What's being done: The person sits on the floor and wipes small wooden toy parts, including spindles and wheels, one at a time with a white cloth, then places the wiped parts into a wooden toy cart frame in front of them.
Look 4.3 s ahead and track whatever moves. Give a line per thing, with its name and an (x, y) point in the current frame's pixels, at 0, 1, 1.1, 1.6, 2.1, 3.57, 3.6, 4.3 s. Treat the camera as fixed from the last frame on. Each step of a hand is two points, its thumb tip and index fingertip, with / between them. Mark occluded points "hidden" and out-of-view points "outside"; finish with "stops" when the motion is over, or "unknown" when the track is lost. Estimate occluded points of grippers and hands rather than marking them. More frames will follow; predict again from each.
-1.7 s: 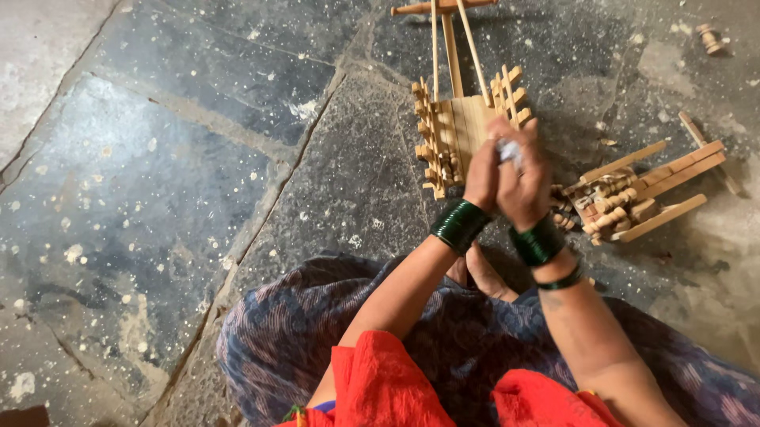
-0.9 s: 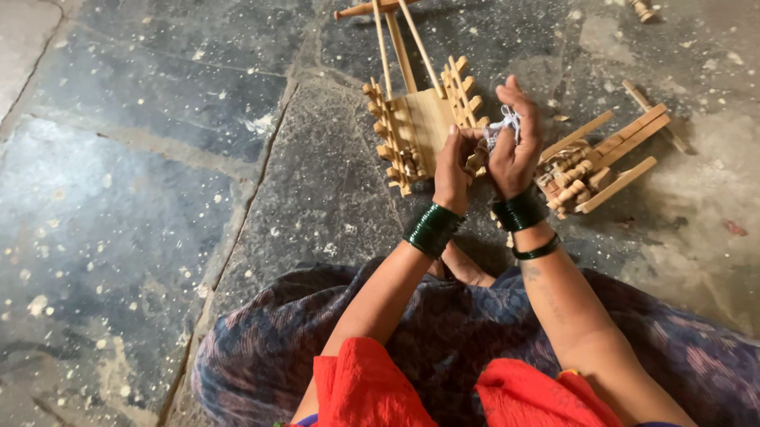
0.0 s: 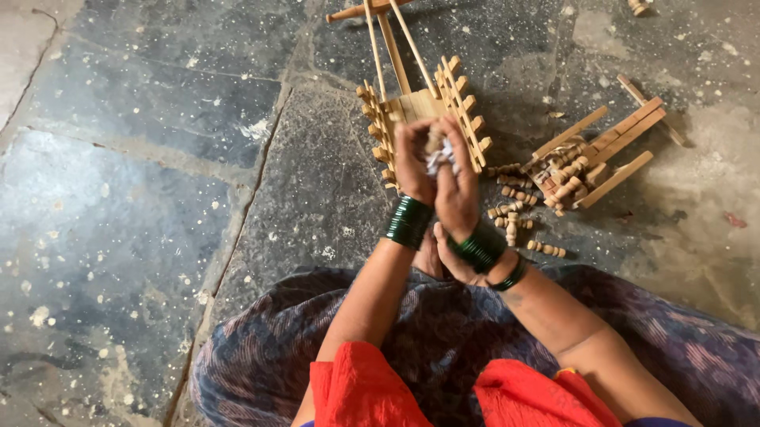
white cloth: (441, 158) (480, 136) (489, 135) (503, 122) (472, 136) (431, 153) (433, 151) (416, 159)
turned wooden spindle: (435, 140) (455, 124) (460, 117) (468, 124) (429, 147) (404, 141) (404, 141) (389, 148)
left hand: (401, 125)/(432, 125) (465, 123)/(456, 110) (458, 122)/(451, 104) (447, 127)/(454, 107) (395, 116)/(416, 139) (354, 100)/(371, 132) (356, 100)/(372, 134) (342, 101)/(356, 132)
right hand: (450, 154)/(453, 118) (457, 130)/(475, 102) (459, 128)/(476, 104) (486, 110)/(477, 109) (456, 127)/(442, 125) (415, 143)/(414, 125) (416, 140)/(412, 128) (399, 151)/(397, 135)

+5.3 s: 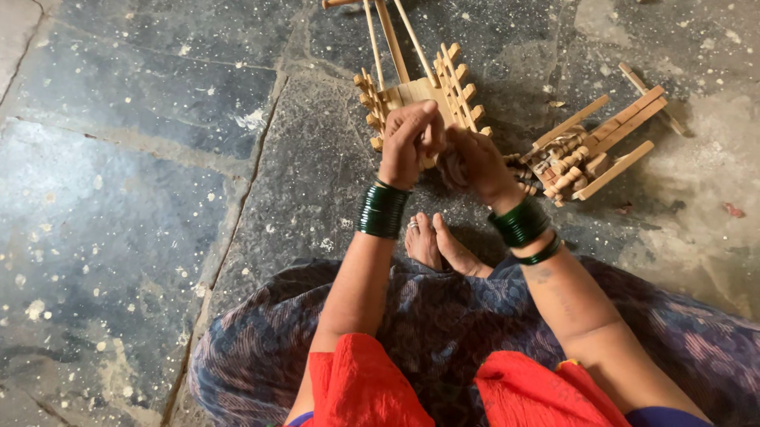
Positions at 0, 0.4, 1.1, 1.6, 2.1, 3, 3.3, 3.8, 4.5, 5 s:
white cloth: (454, 166) (447, 148) (446, 157) (432, 154) (424, 162) (427, 144) (429, 144) (588, 78) (643, 147) (591, 183)
turned wooden spindle: (433, 137) (430, 136) (416, 143) (407, 132) (402, 132) (418, 131) (416, 128) (390, 151) stops
bunch of turned wooden spindles: (565, 164) (565, 164) (565, 164) (565, 164) (565, 164) (565, 164) (565, 164) (565, 164) (565, 164) (556, 150)
left hand: (423, 103)/(428, 136) (384, 87)/(393, 120) (370, 90)/(391, 107) (385, 109)/(403, 108) (384, 115)/(400, 114) (468, 212)/(463, 209) (462, 212)/(460, 209) (460, 209)/(459, 207) (449, 219)/(449, 218) (443, 226)/(441, 227)
right hand: (458, 127)/(440, 151) (448, 147)/(442, 124) (432, 153)/(419, 136) (419, 152)/(408, 147) (415, 156)/(408, 153) (419, 146)/(424, 129) (423, 148)/(426, 134) (573, 76)/(582, 59) (658, 110)/(666, 121) (599, 141)/(594, 147)

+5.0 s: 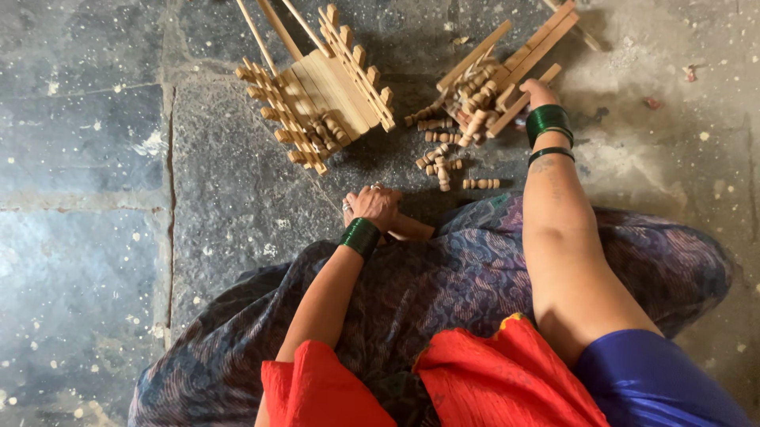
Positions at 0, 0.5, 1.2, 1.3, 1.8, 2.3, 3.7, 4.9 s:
white cloth: (522, 120) (508, 134) (484, 158) (482, 164) (530, 150) hidden (502, 132) (408, 115)
small wooden toy cart with slatted sides: (496, 88) (485, 97) (447, 154) (446, 158) (493, 138) (558, 133) (501, 88) (491, 91)
long notched wooden strip: (537, 40) (527, 58) (458, 138) (453, 146) (458, 152) (457, 161) stops
long notched wooden strip: (544, 49) (535, 65) (469, 140) (464, 148) (471, 152) (494, 156) (488, 176) (488, 176)
bunch of turned wooden spindles: (477, 97) (462, 114) (411, 238) stops
left hand: (393, 202)/(393, 203) (394, 207)/(394, 207) (384, 244)/(392, 232) (384, 250)/(394, 233) (381, 254)/(389, 245) (394, 252)/(394, 253) (363, 216)/(354, 199) (313, 205)/(298, 192)
right hand: (518, 75)/(517, 82) (504, 95)/(535, 68) (470, 161)/(494, 133) (470, 164)/(494, 136) (516, 152)/(575, 122) (581, 161)/(620, 163) (518, 96)/(517, 85) (406, 119)/(393, 105)

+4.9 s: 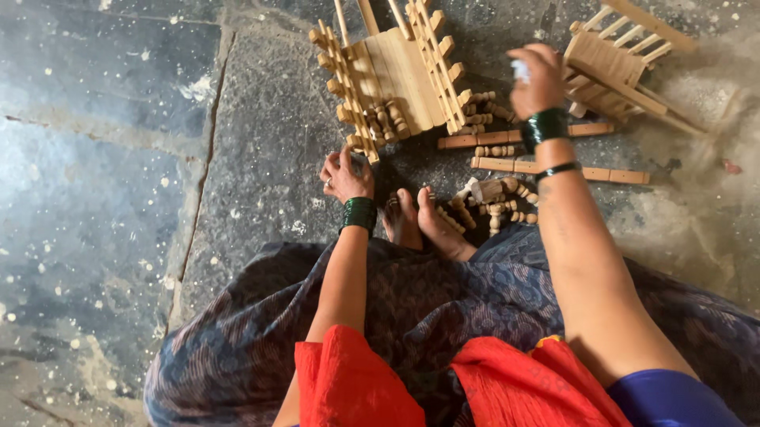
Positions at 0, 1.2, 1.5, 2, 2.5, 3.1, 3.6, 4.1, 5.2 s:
white cloth: (521, 71) (478, 165) (522, 149) (444, 180) (429, 148) (433, 136) (481, 112) (417, 157) (429, 151)
turned wooden spindle: hidden (373, 213) (394, 214) (439, 214) hidden hidden (462, 165) hidden (411, 176)
left hand: (366, 163)/(351, 143) (373, 197)/(358, 205) (406, 207)/(394, 216) (440, 199)/(439, 191) (414, 156)/(409, 134) (410, 130)/(414, 117) (450, 149)/(459, 131) (396, 125)/(408, 114) (399, 130)/(416, 105)
right hand: (516, 76)/(507, 53) (483, 165)/(471, 138) (517, 139)/(505, 122) (425, 163)/(418, 156) (418, 138)/(411, 123) (436, 145)/(429, 111) (488, 104)/(495, 68) (418, 152)/(410, 124) (416, 162)/(433, 111)

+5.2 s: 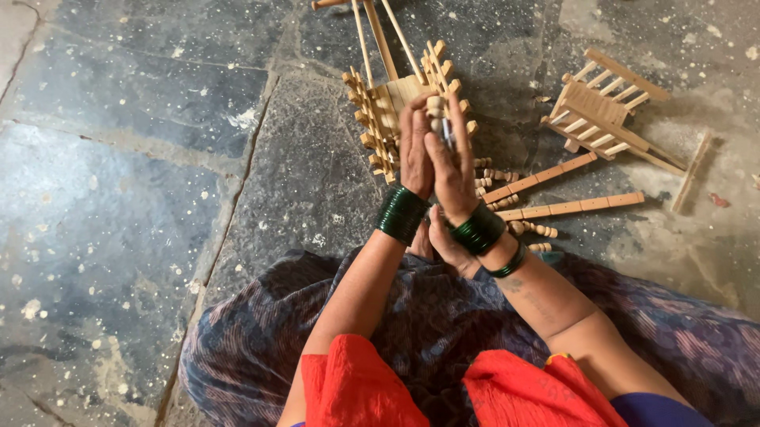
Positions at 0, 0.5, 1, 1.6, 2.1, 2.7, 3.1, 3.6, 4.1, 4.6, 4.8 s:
white cloth: (446, 128) (484, 113) (468, 137) (452, 160) (455, 186) (435, 154) (430, 165) (427, 156) (426, 156) (435, 147) (438, 143)
turned wooden spindle: (436, 111) (464, 115) (440, 130) (427, 144) (428, 179) (424, 136) (421, 147) (419, 151) (418, 160) (410, 164) (409, 164)
left hand: (419, 115)/(434, 97) (459, 116)/(448, 102) (415, 107)/(421, 121) (406, 121)/(424, 137) (416, 158)/(426, 157) (434, 191)/(436, 186) (437, 200)/(442, 198) (437, 207)/(442, 202) stops
right hand: (435, 135)/(450, 95) (501, 90)/(475, 99) (437, 132)/(436, 117) (436, 152)/(424, 140) (437, 193)/(428, 186) (427, 151)/(420, 146) (424, 161)/(416, 156) (424, 156)/(420, 135) (421, 159)/(417, 140) (420, 158)/(401, 146) (417, 155)/(395, 144)

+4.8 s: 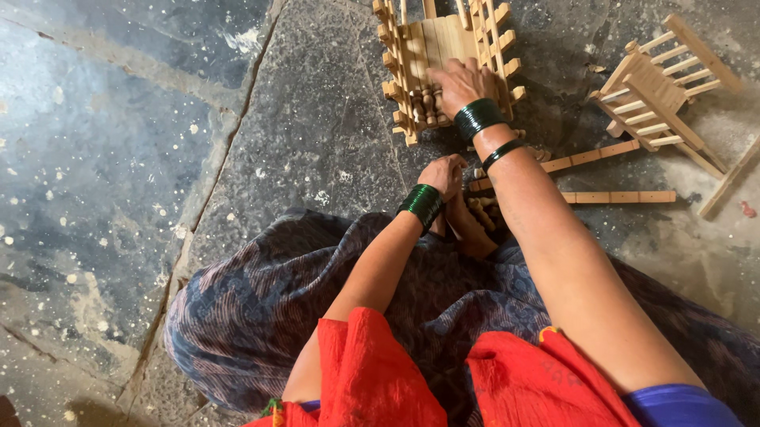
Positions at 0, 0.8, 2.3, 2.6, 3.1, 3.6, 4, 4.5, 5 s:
white cloth: (488, 77) (520, 53) (523, 162) hidden hidden hidden (474, 205) (468, 177) (467, 159)
turned wooden spindle: (439, 102) (433, 123) stops
turned wooden spindle: hidden (487, 172) (487, 172) (487, 172) (487, 172) (466, 182) (459, 177) (448, 169) (454, 179)
left hand: (461, 164)/(465, 160) (459, 167)/(462, 164) (442, 195)/(446, 192) (445, 194)/(446, 190) (452, 184)/(450, 180) (448, 190)/(448, 175) (455, 174)/(456, 161) (445, 139)/(445, 130) (452, 150)/(457, 144)
right hand: (453, 91)/(426, 73) (517, 54)/(500, 33) (521, 140)/(530, 130) (506, 133)/(508, 107) (500, 154)/(501, 141) (485, 177)/(474, 170) (458, 185)/(457, 184) (450, 160)/(441, 149) (474, 137)/(472, 119)

